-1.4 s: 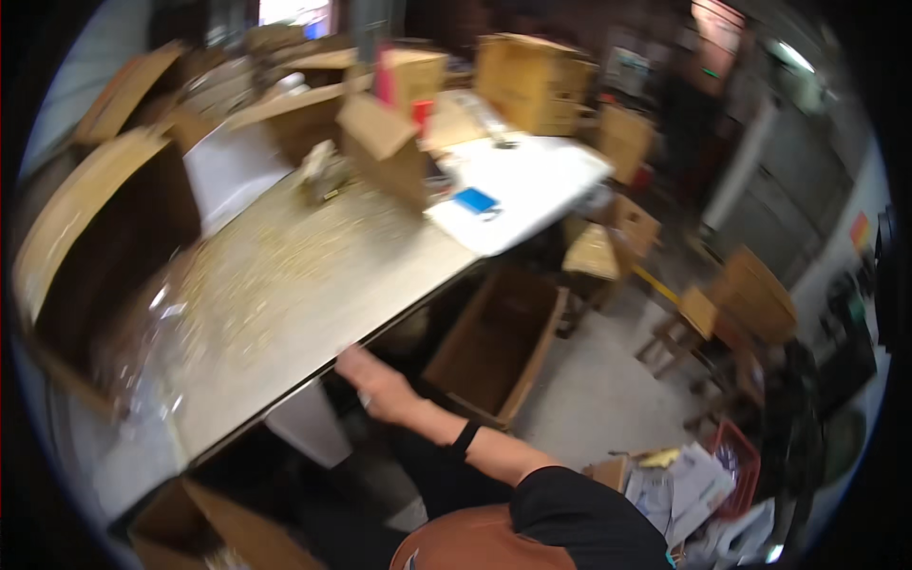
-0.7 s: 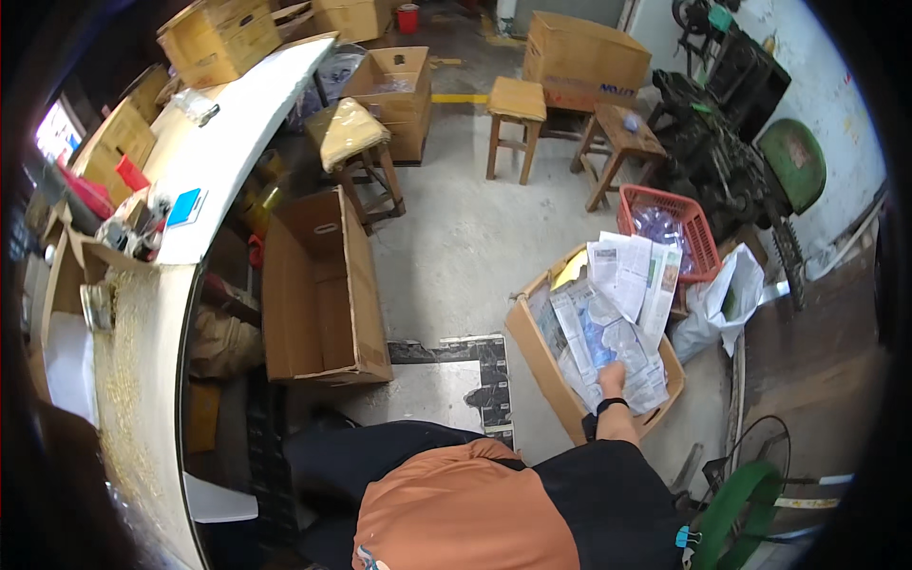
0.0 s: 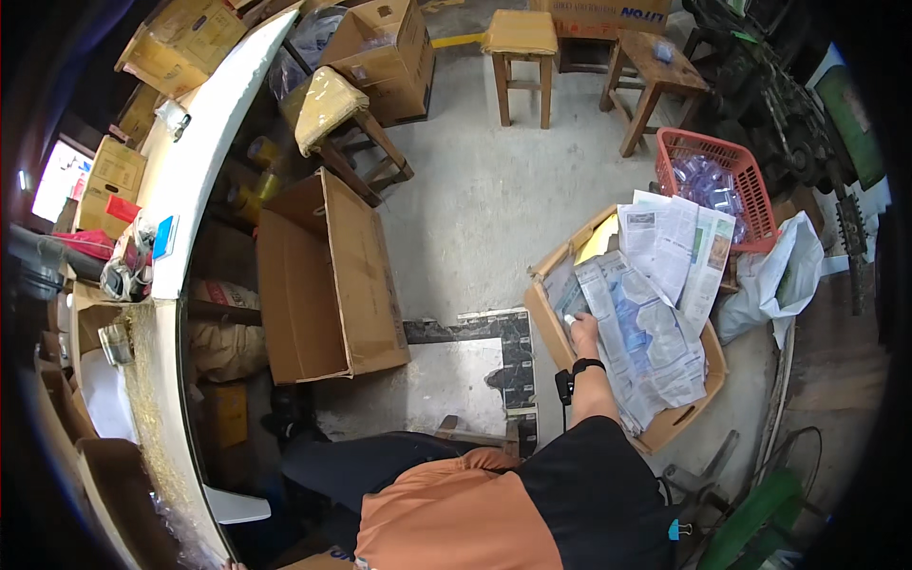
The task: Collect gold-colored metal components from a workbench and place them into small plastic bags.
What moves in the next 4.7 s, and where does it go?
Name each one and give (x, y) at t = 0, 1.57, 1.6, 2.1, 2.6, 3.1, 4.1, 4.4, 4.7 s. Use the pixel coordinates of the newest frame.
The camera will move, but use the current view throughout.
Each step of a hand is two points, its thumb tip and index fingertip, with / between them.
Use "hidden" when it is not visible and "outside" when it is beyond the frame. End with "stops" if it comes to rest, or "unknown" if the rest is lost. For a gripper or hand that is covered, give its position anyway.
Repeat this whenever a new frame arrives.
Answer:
newspaper sheet: (567, 294) (577, 301) (577, 301) (581, 292) (412, 356) (311, 455) outside outside outside
left hand: (235, 561)/(226, 559) (275, 562)/(268, 557) (275, 561)/(268, 556) (272, 534)/(266, 525) (349, 436)/(303, 396) (284, 477)/(273, 473) outside outside outside
right hand: (573, 320)/(572, 315) (559, 315)/(564, 314) (561, 316)/(565, 316) (573, 304)/(567, 306) (336, 407)/(337, 415) (323, 456)/(305, 445) (283, 480)/(267, 487) (191, 452)/(182, 457) outside

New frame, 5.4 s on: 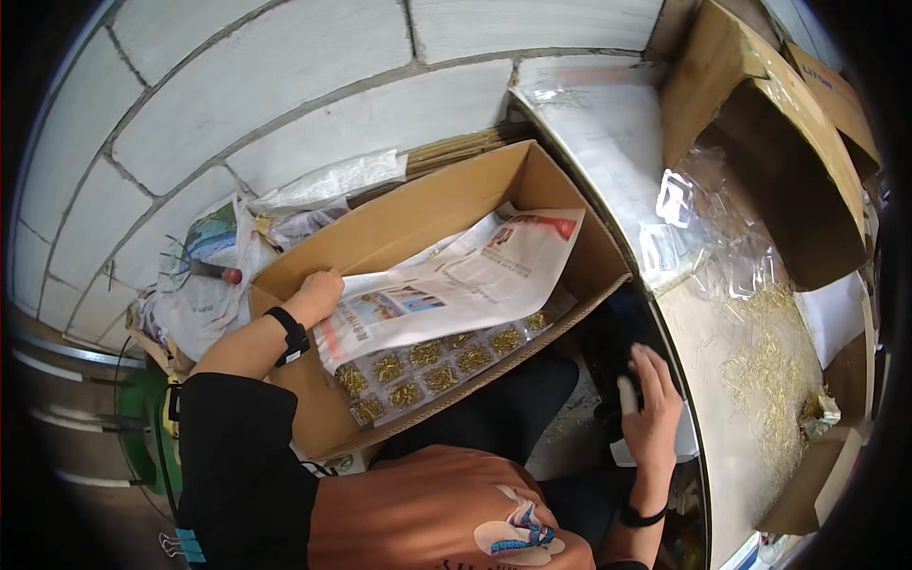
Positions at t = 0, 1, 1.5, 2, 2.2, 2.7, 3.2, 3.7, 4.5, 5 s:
newspaper sheet: (453, 289) (457, 307) (459, 312) (458, 311) (458, 309) (460, 309) (459, 309) (461, 306) (455, 298) (491, 312)
left hand: (329, 294)/(332, 287) (464, 372)/(476, 347) (429, 268)/(425, 261) (428, 269)/(426, 262) (428, 268)/(428, 262) (427, 263)/(425, 263) (428, 264)/(426, 263) (429, 256)/(424, 262) (425, 263)/(423, 254) (543, 259)/(541, 253)
right hand: (630, 385)/(636, 351) (590, 430)/(594, 410) (585, 425)/(588, 403) (575, 425)/(580, 405) (574, 426)/(578, 406) (567, 428)/(570, 409) (564, 427)/(567, 409) (563, 427)/(566, 409) (560, 424)/(562, 408) (638, 399)/(648, 379)

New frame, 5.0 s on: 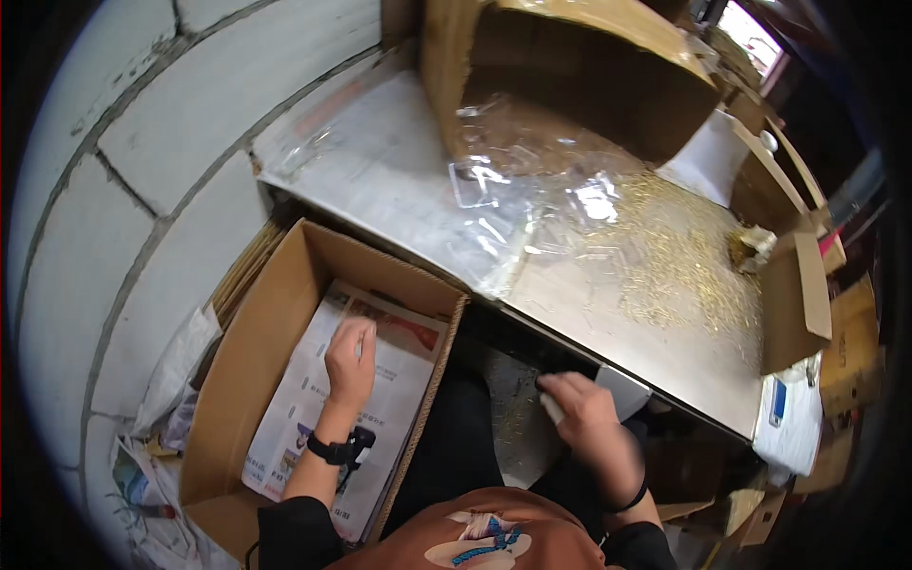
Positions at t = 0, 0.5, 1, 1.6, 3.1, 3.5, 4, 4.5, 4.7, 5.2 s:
small clear plastic tray: hidden (472, 201) (541, 338) (541, 443) (546, 456) (554, 446) (561, 443) (526, 439) (507, 447) (541, 440)
left hand: (374, 333)/(369, 328) (461, 224)/(452, 218) (533, 325)/(524, 303) (547, 413)/(556, 421) (543, 423)/(553, 432) (553, 424)/(558, 427) (567, 422)/(570, 422) (531, 418)/(536, 423) (512, 422)/(519, 434) (539, 408)/(547, 420)
right hand: (548, 404)/(544, 382) (676, 374)/(689, 353) (629, 326)/(643, 299) (602, 371)/(621, 340) (574, 475)/(569, 453) (577, 462)/(587, 434) (589, 440)/(584, 439) (610, 414)/(610, 403) (606, 333)/(615, 312) (573, 328)/(572, 304)

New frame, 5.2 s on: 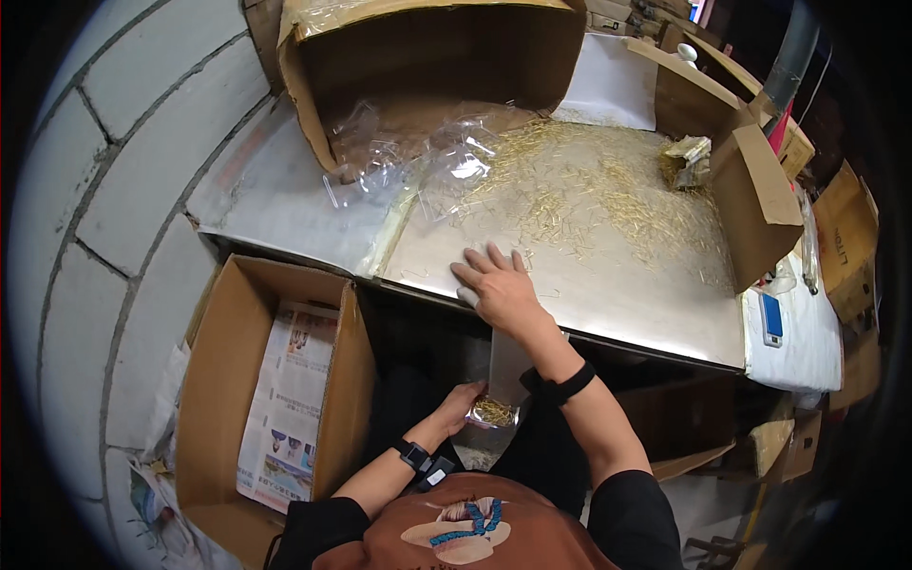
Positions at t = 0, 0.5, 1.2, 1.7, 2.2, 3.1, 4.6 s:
small clear plastic tray: (493, 412) (495, 415) (474, 419) (497, 396) (496, 371) (333, 339) hidden
left hand: (482, 379)/(496, 391) (483, 378)/(500, 388) (469, 382)/(487, 402) (487, 369)/(502, 376) (481, 341)/(499, 346) (312, 332)/(321, 331) (451, 199)/(433, 195)
right hand: (470, 289)/(464, 265) (521, 338)/(513, 310) (502, 434)/(494, 401) (544, 405)/(543, 381) (530, 392)/(543, 356) (627, 301)/(623, 291) (561, 222)/(566, 189)

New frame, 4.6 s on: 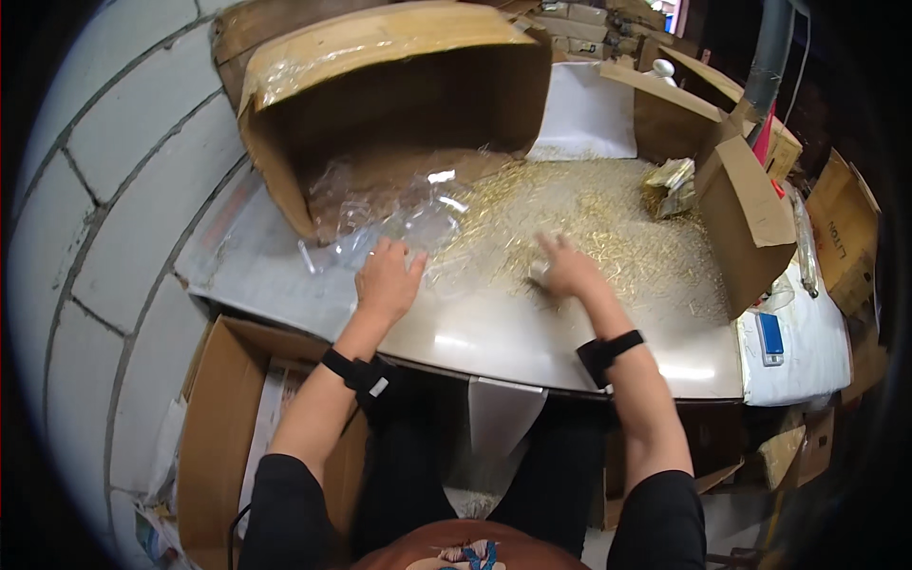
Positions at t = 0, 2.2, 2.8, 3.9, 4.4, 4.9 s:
small clear plastic tray: (416, 239) (490, 464) (473, 476) (489, 466) (482, 469) (473, 477)
left hand: (421, 260)/(405, 256) (473, 434)/(494, 438) (470, 449)/(481, 457) (476, 436)/(491, 442) (468, 442)/(486, 450) (469, 449)/(485, 455)
right hand: (538, 270)/(542, 234) (548, 440)/(536, 417) (494, 488)/(474, 469) (488, 335)/(496, 303) (540, 473)/(532, 456) (494, 504)/(480, 475)

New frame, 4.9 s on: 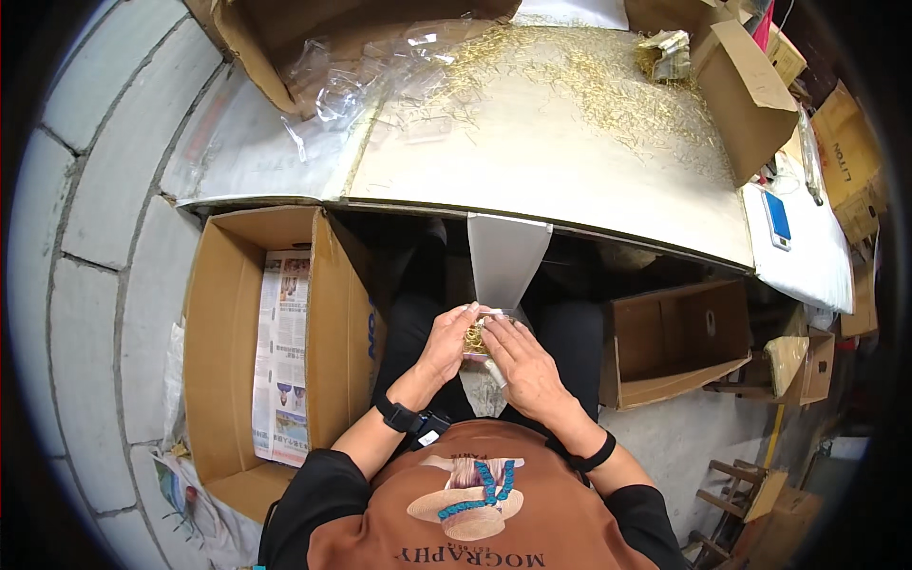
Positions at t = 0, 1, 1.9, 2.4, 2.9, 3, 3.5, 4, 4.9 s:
small clear plastic tray: (480, 338) (495, 329) (501, 327) (309, 245) (328, 273) (336, 266) hidden hidden hidden
small clear plastic tray: hidden hidden hidden hidden hidden hidden hidden (432, 153) (465, 321)
bunch of gold metal pins: hidden hidden hidden hidden hidden hidden (604, 87) (597, 142) (521, 172)
left hand: (474, 306)/(492, 313) (477, 312)/(497, 307) (483, 303)/(500, 303) (270, 221)/(300, 221) (313, 272)/(318, 272) (328, 274)/(329, 275) (343, 164)/(344, 157) (423, 146)/(417, 139) (458, 320)/(465, 314)
right hand: (505, 367)/(487, 332) (519, 320)/(523, 321) (526, 324)/(532, 319) (543, 283)/(551, 247) (505, 277)/(499, 242) (499, 281)/(487, 246) (600, 93)/(617, 85) (598, 160)/(606, 132) (503, 216)/(513, 180)

